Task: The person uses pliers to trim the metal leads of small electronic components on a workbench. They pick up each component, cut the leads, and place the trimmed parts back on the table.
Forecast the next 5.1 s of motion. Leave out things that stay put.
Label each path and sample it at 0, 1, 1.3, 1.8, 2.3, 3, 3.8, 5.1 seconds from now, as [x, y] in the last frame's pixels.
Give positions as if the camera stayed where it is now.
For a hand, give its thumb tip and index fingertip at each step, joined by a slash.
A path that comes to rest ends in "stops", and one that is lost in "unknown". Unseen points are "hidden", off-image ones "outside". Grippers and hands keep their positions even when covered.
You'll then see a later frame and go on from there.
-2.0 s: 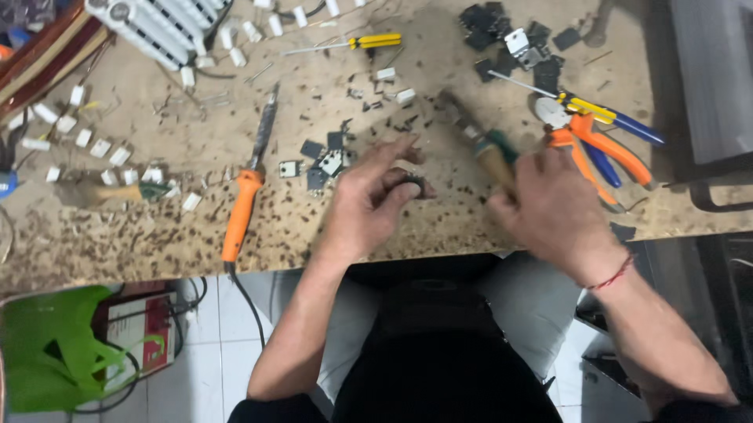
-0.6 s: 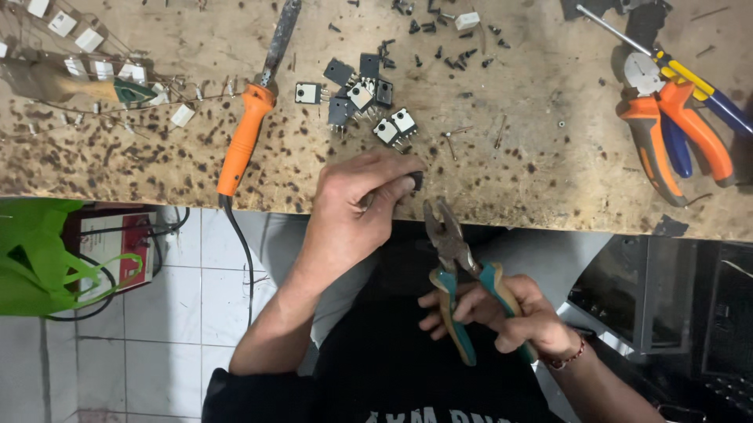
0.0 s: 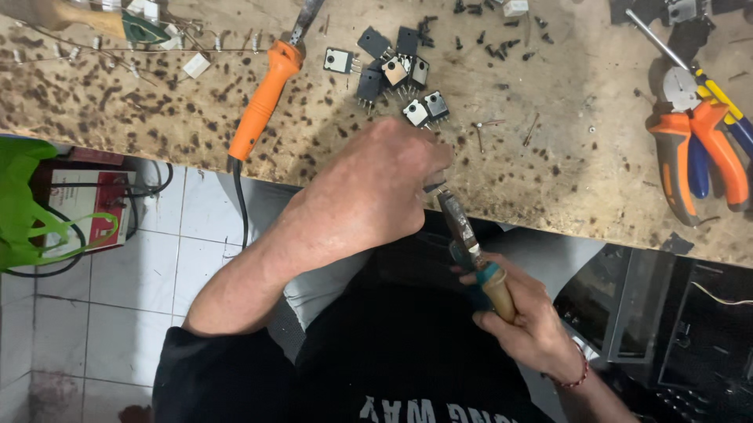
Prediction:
teal and tan handled pliers: [473, 258] [475, 260] [474, 259] [470, 256] [475, 263] [480, 263] [487, 264] [476, 267]
black power transistor: [433, 184] [438, 193] [439, 195] [442, 189] [440, 180] [443, 202] hidden [441, 201]
left hand: [387, 183]/[414, 206] [396, 187]/[433, 195] [388, 185]/[433, 196] [413, 177]/[422, 205] [408, 180]/[443, 189] [405, 188]/[411, 208] [423, 197]/[427, 207] [403, 195]/[424, 210]
right hand: [475, 316]/[465, 281] [485, 293]/[485, 283] [485, 291]/[484, 284] [474, 277]/[478, 283] [487, 330]/[462, 303] [496, 323]/[466, 289] [513, 314]/[479, 290] [497, 308]/[471, 286]

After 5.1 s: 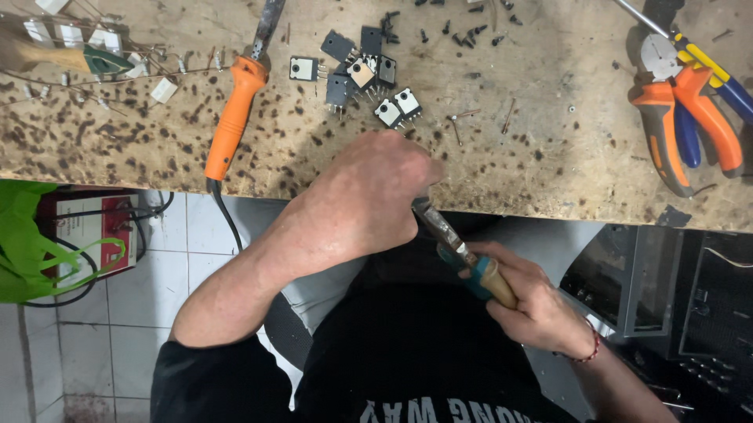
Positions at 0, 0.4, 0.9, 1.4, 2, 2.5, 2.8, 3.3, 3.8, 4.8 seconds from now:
teal and tan handled pliers: [468, 261] [469, 260] [466, 262] [471, 270] [476, 270] [478, 272] [477, 273] [475, 280] [467, 288] [465, 275]
black power transistor: [419, 201] [419, 197] [411, 198] [425, 195] [425, 195] [422, 199] [426, 207] [427, 209] [433, 209] [436, 190]
left hand: [380, 198]/[403, 212] [379, 194]/[397, 211] [375, 186]/[390, 213] [382, 185]/[393, 204] [391, 181]/[408, 209] [407, 179]/[449, 183] [404, 189]/[448, 198] [397, 198]/[447, 204] [411, 194]/[457, 197] [410, 177]/[430, 207]
right hand: [493, 301]/[465, 280] [490, 292]/[476, 283] [485, 307]/[456, 282] [509, 340]/[474, 319] [518, 342]/[482, 322] [526, 342]/[489, 327] [522, 342]/[489, 329] [507, 346]/[493, 337] [475, 351]/[492, 340] [491, 342]/[464, 318]

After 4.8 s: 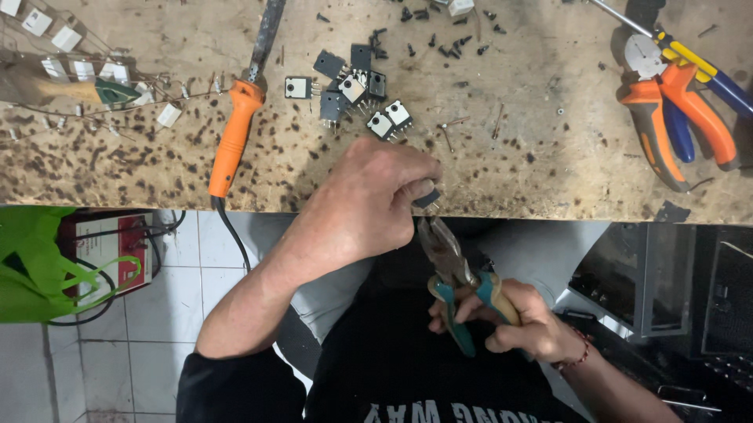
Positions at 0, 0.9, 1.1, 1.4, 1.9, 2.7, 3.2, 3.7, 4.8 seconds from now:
teal and tan handled pliers: [461, 280] [541, 116] [544, 120] [544, 120] [544, 120] [544, 120] [544, 120] [544, 120] [635, 106]
black power transistor: [426, 197] [438, 193] [447, 198] [444, 207] [440, 200] [440, 198] [339, 154] [363, 141] hidden
black power transistor with silver back: hidden hidden [393, 163] [393, 163] [393, 163] [393, 163] [393, 163] [404, 161] [422, 156]
left hand: [400, 187]/[421, 214] [432, 185]/[450, 178] [438, 190]/[463, 186] [435, 183]/[428, 218] [433, 179]/[438, 211] [426, 184]/[445, 193] [330, 142]/[352, 139] [368, 135]/[364, 104] [417, 144]/[423, 127]
right hand: [490, 345]/[463, 322] [512, 154]/[548, 147] [475, 199]/[469, 190] [453, 215]/[453, 204] [452, 208]/[452, 200] [449, 205]/[456, 197] [472, 170]/[459, 164] [409, 177]/[419, 154] [606, 178]/[602, 203]

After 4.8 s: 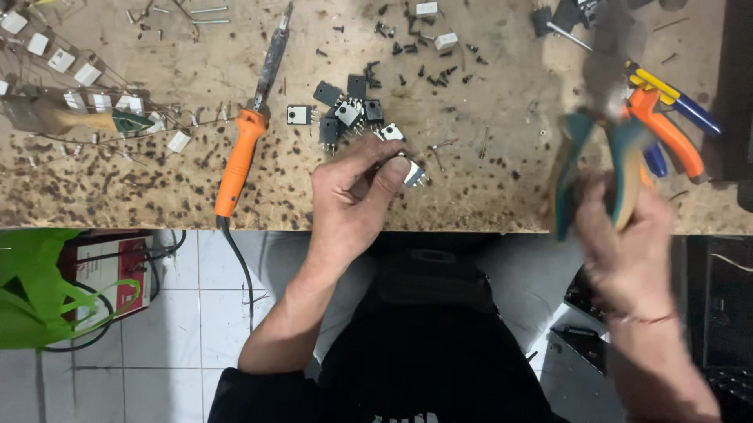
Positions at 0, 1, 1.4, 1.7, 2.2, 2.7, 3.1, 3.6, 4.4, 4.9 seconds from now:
teal and tan handled pliers: [602, 127] [468, 266] [462, 263] [467, 262] [465, 260] [462, 261] [462, 259] [463, 260] [452, 262] [455, 272]
black power transistor with silver back: [412, 174] [422, 191] [421, 192] [415, 188] [416, 188] [417, 181] [418, 182] [423, 186] [417, 188] [414, 183]
left hand: [407, 164]/[411, 148] [427, 186]/[431, 167] [422, 188]/[432, 171] [420, 176]/[427, 168] [419, 183]/[425, 164] [421, 168]/[417, 176] [419, 168]/[423, 173] [425, 174]/[430, 174] [420, 179]/[426, 171] [416, 170]/[418, 164]
right hand: [583, 192]/[581, 216] [461, 300]/[456, 295] [450, 290]/[473, 301] [463, 298]/[454, 290] [460, 290]/[452, 290] [459, 298]/[452, 256] [453, 290]/[447, 263] [451, 288]/[453, 289] [441, 290]/[470, 302] [478, 313]/[445, 321]

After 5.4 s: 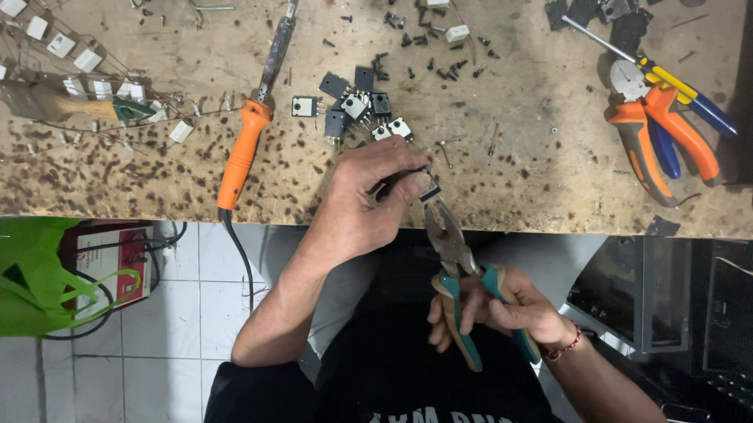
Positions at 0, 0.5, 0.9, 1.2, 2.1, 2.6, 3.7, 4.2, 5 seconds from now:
teal and tan handled pliers: [464, 270] [469, 273] [468, 280] [466, 282] [468, 281] [464, 281] [467, 279] [478, 288] [487, 303]
black power transistor with silver back: [427, 188] [421, 194] [420, 202] [418, 205] [423, 200] [425, 203] [425, 193] [359, 116] hidden
left hand: [428, 176]/[431, 167] [424, 183]/[432, 175] [425, 188]/[435, 183] [413, 190]/[433, 186] [433, 189]/[430, 192] [431, 191]/[439, 183] [431, 180]/[433, 173] [367, 102]/[371, 101] [569, 21]/outside
right hand: [494, 308]/[465, 331] [501, 308]/[468, 332] [491, 317]/[479, 337] [494, 341]/[487, 335] [514, 339]/[476, 339] [497, 346]/[468, 339] [495, 342]/[479, 335] [503, 342]/[478, 327] [507, 355]/[497, 340]

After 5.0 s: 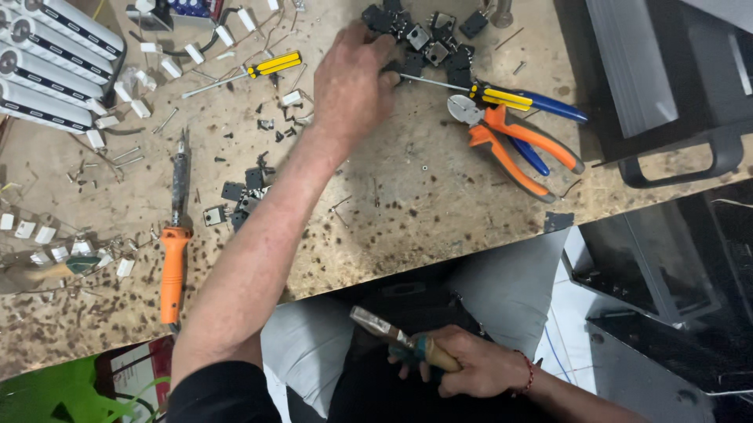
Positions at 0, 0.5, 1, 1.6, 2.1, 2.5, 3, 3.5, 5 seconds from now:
teal and tan handled pliers: [412, 344] [421, 333] [396, 323] [366, 336] [375, 331] [382, 329] [388, 325] [378, 329] [377, 320]
black power transistor: [392, 68] [359, 144] [291, 287] [305, 289] [295, 293] [286, 296] [310, 296] [306, 296] [293, 290]
left hand: [397, 80]/[394, 49] [350, 146]/[372, 130] [292, 293]/[280, 269] [272, 296]/[297, 302] [293, 288]/[299, 297] [264, 299]/[281, 299] [283, 303]/[305, 291] [282, 305]/[297, 301] [268, 296]/[293, 276]
right hand: [440, 391]/[427, 379] [439, 387]/[430, 375] [406, 373]/[392, 354] [396, 390]/[367, 374] [402, 380]/[381, 370] [394, 362]/[387, 364] [410, 375]/[378, 349] [396, 375]/[376, 363] [393, 354]/[386, 355]

